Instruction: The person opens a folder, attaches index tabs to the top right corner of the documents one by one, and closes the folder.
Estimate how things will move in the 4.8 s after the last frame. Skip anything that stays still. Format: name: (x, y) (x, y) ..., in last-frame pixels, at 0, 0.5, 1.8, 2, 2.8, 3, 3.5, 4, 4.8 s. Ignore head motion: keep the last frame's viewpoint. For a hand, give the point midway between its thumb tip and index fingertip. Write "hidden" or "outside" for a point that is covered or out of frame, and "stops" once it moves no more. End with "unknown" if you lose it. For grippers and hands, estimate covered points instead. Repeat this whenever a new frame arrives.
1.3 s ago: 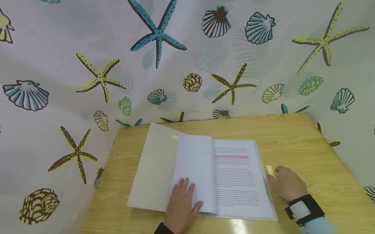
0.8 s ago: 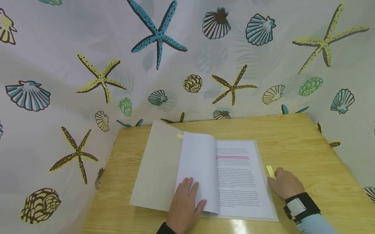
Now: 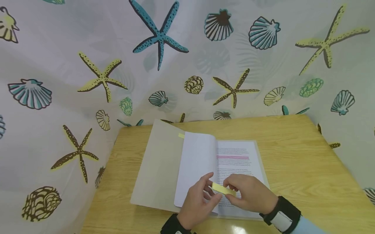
pad of yellow index tabs: (223, 190) (216, 188) (218, 189) (216, 186) (218, 184) (219, 184) (225, 183) (267, 175) (272, 177)
left hand: (217, 180) (215, 181) (219, 185) (216, 182) (210, 181) (211, 182) (206, 180) (202, 180) (202, 182)
right hand: (225, 187) (220, 182) (221, 181) (222, 177) (215, 181) (214, 182) (222, 180) (263, 170) (271, 177)

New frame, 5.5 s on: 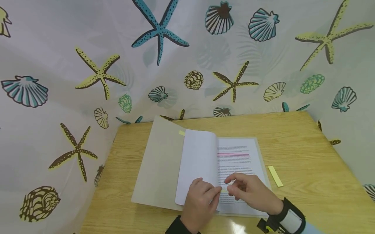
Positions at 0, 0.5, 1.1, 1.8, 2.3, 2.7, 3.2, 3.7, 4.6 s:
yellow index tab: (221, 190) (222, 190) (233, 186) (249, 146) (247, 144) (247, 144) (250, 142) stops
left hand: (220, 187) (221, 185) (224, 186) (227, 208) stops
right hand: (227, 181) (225, 183) (227, 180) (247, 144) stops

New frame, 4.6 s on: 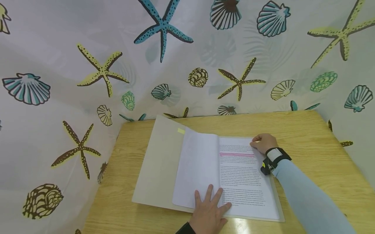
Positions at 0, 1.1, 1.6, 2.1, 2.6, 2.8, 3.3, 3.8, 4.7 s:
yellow index tab: (256, 142) (256, 143) (254, 144) (256, 143) (255, 144) (255, 143) (257, 138) (264, 146) (264, 146)
right hand: (250, 142) (250, 142) (251, 140) (250, 143) (250, 142) (250, 142) (250, 138) (257, 135) (259, 176)

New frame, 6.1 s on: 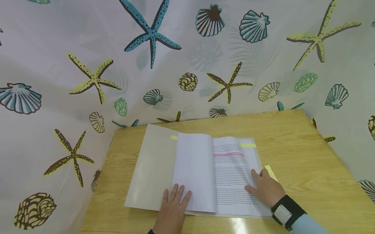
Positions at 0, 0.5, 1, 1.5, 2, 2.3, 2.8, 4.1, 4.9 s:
printed page with pink highlight: (236, 175) (232, 173) (238, 173) (234, 174) (219, 169) (193, 169) stops
left hand: (189, 199) (190, 200) (191, 199) (197, 202) (198, 198) (175, 188) (194, 195) (199, 197) (207, 198)
right hand: (247, 176) (242, 174) (257, 165) (251, 163) (226, 162) (208, 170) (204, 178) (209, 176) (258, 169)

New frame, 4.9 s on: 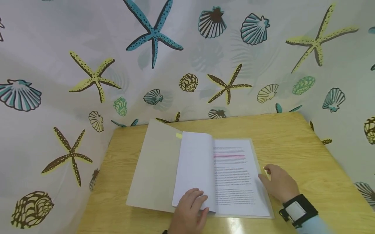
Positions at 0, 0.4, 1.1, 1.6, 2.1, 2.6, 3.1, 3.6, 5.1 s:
pad of yellow index tabs: (269, 174) (269, 174) (230, 189) (219, 189) (219, 188) (218, 186) (222, 176) (219, 182) (263, 163)
left hand: (208, 198) (219, 202) (226, 185) (220, 187) (221, 184) (219, 183) (220, 186) (217, 188) (209, 186)
right hand: (257, 170) (269, 175) (229, 186) (223, 180) (223, 179) (222, 177) (223, 174) (219, 179) (264, 162)

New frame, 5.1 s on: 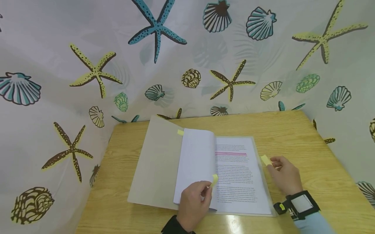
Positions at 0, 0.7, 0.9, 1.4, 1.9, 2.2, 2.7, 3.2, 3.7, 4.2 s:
pad of yellow index tabs: (267, 161) (268, 170) stops
yellow index tab: (214, 180) (214, 182) (214, 182) (213, 181) (218, 181) (218, 180) (221, 183) (218, 186) (220, 186) (231, 184)
left hand: (211, 183) (210, 184) (211, 184) (210, 184) (217, 184) (218, 182) (219, 183) (219, 183) (218, 184) (222, 187)
right hand: (267, 160) (266, 166) (267, 167) (261, 162) (224, 179) (220, 180) (219, 181) (223, 178) (226, 179) (225, 176)

